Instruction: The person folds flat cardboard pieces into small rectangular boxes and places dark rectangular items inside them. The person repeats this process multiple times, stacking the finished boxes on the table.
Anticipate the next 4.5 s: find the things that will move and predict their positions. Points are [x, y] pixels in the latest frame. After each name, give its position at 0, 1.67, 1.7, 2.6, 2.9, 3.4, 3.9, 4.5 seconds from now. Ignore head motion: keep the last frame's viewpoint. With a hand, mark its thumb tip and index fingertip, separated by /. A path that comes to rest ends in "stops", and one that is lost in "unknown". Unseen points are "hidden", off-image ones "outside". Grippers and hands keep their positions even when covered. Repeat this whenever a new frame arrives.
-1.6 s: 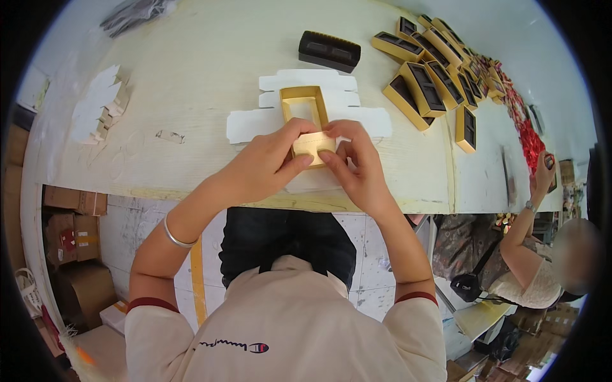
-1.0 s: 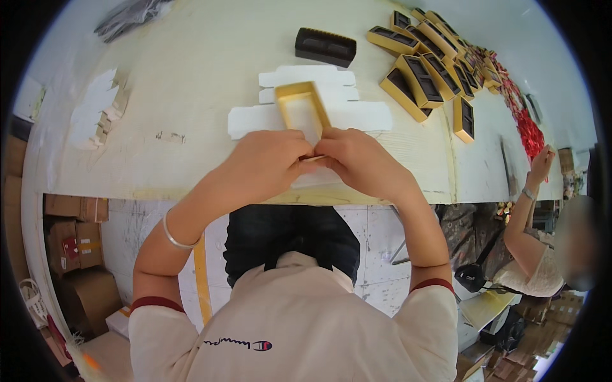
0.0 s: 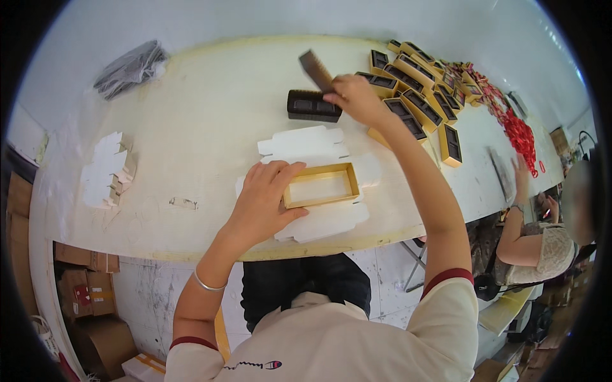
gold cardboard box: [320, 185] [318, 216] [319, 216] [420, 90] [407, 95] [405, 102] stops
dark plastic tray insert: [318, 74] [319, 209] [320, 209] [424, 83] [410, 90] [407, 97] stops
left hand: [302, 211]/[302, 165] [311, 228]/[323, 190] [310, 229]/[323, 191] outside/[326, 320] unknown
right hand: [325, 101]/[332, 96] [342, 230]/[332, 201] [341, 230]/[332, 201] [433, 109]/[433, 94] [405, 102]/[416, 81] [341, 231]/[331, 199] [345, 193]/[347, 190] [334, 214]/[329, 203]

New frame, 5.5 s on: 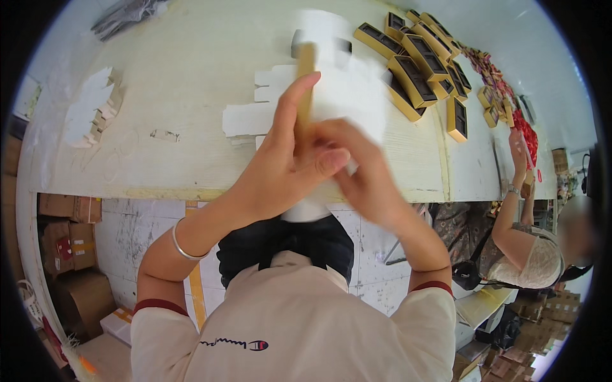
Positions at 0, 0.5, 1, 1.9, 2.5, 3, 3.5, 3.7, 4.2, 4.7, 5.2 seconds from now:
gold cardboard box: [330, 110] [302, 146] [299, 132] [295, 131] [309, 142] [312, 131] [312, 127] [311, 124] [308, 122] [330, 109] [312, 145]
left hand: [348, 157]/[313, 80] [301, 127]/[326, 97] [293, 149]/[301, 138] [274, 88]/[264, 78] [288, 166]/[300, 151] [307, 174]/[304, 160] [307, 165]/[302, 168] [303, 145]/[305, 147] [299, 171]/[297, 166] [281, 142]/[305, 105] [289, 184]/[292, 167]
right hand: [321, 153]/[311, 138] [353, 174]/[344, 161] [328, 158]/[329, 132] [331, 146]/[318, 142] [321, 179]/[325, 172] [317, 169]/[316, 151] [325, 192]/[317, 166] [319, 156]/[326, 136] [319, 175]/[308, 159] [347, 154]/[359, 154] [341, 180]/[333, 168]

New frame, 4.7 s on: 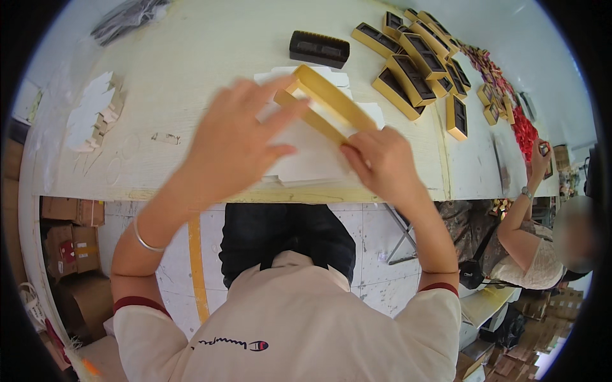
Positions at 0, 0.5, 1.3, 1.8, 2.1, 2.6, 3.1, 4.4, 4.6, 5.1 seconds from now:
gold cardboard box: [323, 110] [306, 146] [307, 137] [305, 136] [300, 138] [316, 128] [316, 131] [330, 139] [327, 134] [318, 133]
dark plastic tray insert: [319, 47] [319, 47] [319, 47] [319, 47] [319, 47] [323, 48] [346, 11] [330, 135] [326, 132] [318, 130]
left hand: [277, 144]/[300, 107] [287, 186]/[289, 169] [305, 170]/[313, 155] [306, 180]/[302, 172] [299, 192]/[305, 164] [300, 157]/[298, 110] [306, 154]/[296, 93] [313, 170]/[317, 108] [323, 174]/[319, 105] [316, 169]/[330, 116]
right hand: [343, 154]/[356, 153] [338, 180]/[330, 168] [322, 180]/[324, 158] [316, 182]/[314, 173] [318, 183]/[322, 181] [347, 60]/[343, 46] [347, 34]/[353, 33] [357, 167]/[351, 134] [352, 160]/[341, 133] [353, 157]/[338, 139]

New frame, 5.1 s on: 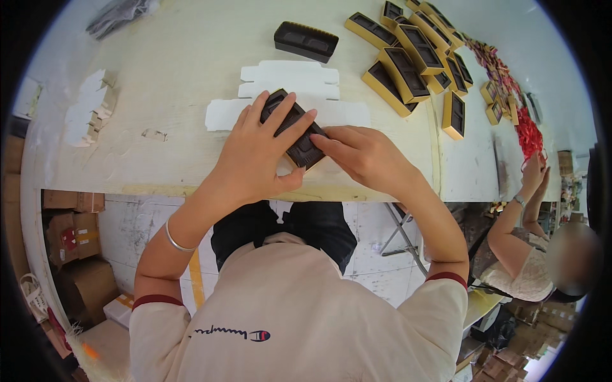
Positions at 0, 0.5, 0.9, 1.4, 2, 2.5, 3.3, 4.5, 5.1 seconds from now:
gold cardboard box: [295, 134] [293, 142] [436, 39] [427, 33] stops
dark plastic tray insert: [295, 130] [297, 137] [442, 36] [430, 30] stops
gold cardboard box: [292, 88] [292, 88] [292, 88] [292, 88] [278, 112] [286, 114] [285, 116] [278, 120] [281, 114]
left hand: [296, 167]/[311, 114] [301, 193]/[297, 116] outside/[180, 356] [147, 356]/[152, 339] unknown
right hand: [334, 156]/[318, 138] [300, 185]/[310, 148] [437, 66]/[452, 48] [318, 162]/[313, 126] [307, 159]/[311, 149] [313, 144]/[310, 124] [317, 118]/[316, 117] [312, 148]/[308, 130] [321, 149]/[314, 137]

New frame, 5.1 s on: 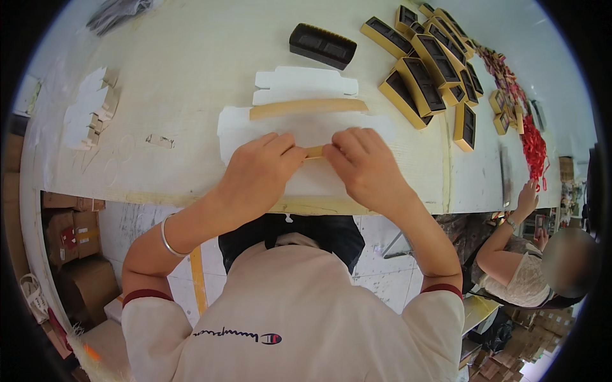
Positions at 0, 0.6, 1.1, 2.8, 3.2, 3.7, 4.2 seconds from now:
gold cardboard box: [306, 132] [306, 138] [301, 133] [310, 123] [320, 130] [308, 145] [303, 134]
left hand: [293, 164]/[297, 155] [279, 124]/[301, 104] [278, 155]/[286, 145] [296, 170]/[297, 164] [284, 155]/[286, 141] [283, 182]/[291, 159] [301, 177]/[299, 167]
right hand: [339, 163]/[333, 150] [338, 173]/[326, 158] [329, 180]/[316, 165] [308, 178]/[313, 170] [359, 136]/[359, 128] [346, 184]/[331, 162] [315, 177]/[327, 169]

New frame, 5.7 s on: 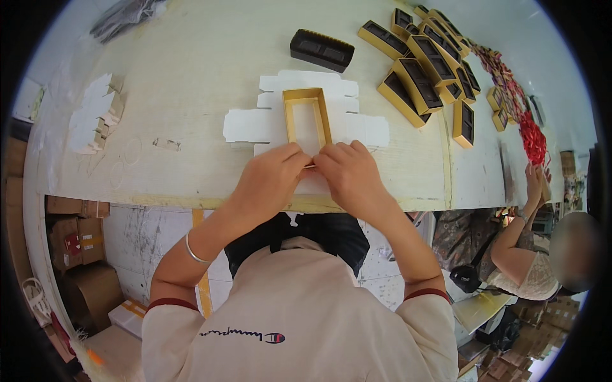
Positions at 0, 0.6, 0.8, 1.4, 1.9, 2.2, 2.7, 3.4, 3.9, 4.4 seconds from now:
gold cardboard box: [308, 127] [315, 144] [317, 131] [317, 129] [320, 145] [315, 151] [309, 139] [381, 77] [465, 40] [465, 40]
dark plastic tray insert: [321, 49] [321, 49] [321, 50] [359, 88] [321, 137] [315, 145] [308, 135] [384, 70] [430, 59] [469, 54]
flat white and gold box blank: [339, 122] [339, 122] [339, 122] [339, 122] [339, 122] [339, 122] [339, 122] [339, 122] [308, 134] [307, 127]
left hand: [307, 172]/[306, 164] [276, 158]/[299, 121] [286, 167]/[299, 118] [291, 158]/[295, 97] [295, 169]/[306, 116] [305, 176]/[312, 110] [310, 175]/[320, 117] [286, 173]/[285, 126] [290, 187]/[286, 161] [292, 150]/[290, 139]
right hand: [325, 172]/[321, 166] [359, 126]/[337, 110] [339, 66]/[341, 63] [381, 76]/[373, 78] [361, 151]/[358, 121] [346, 176]/[339, 150] [339, 169]/[335, 151] [395, 119]/[401, 80] [344, 183]/[340, 153] [334, 164]/[329, 147]

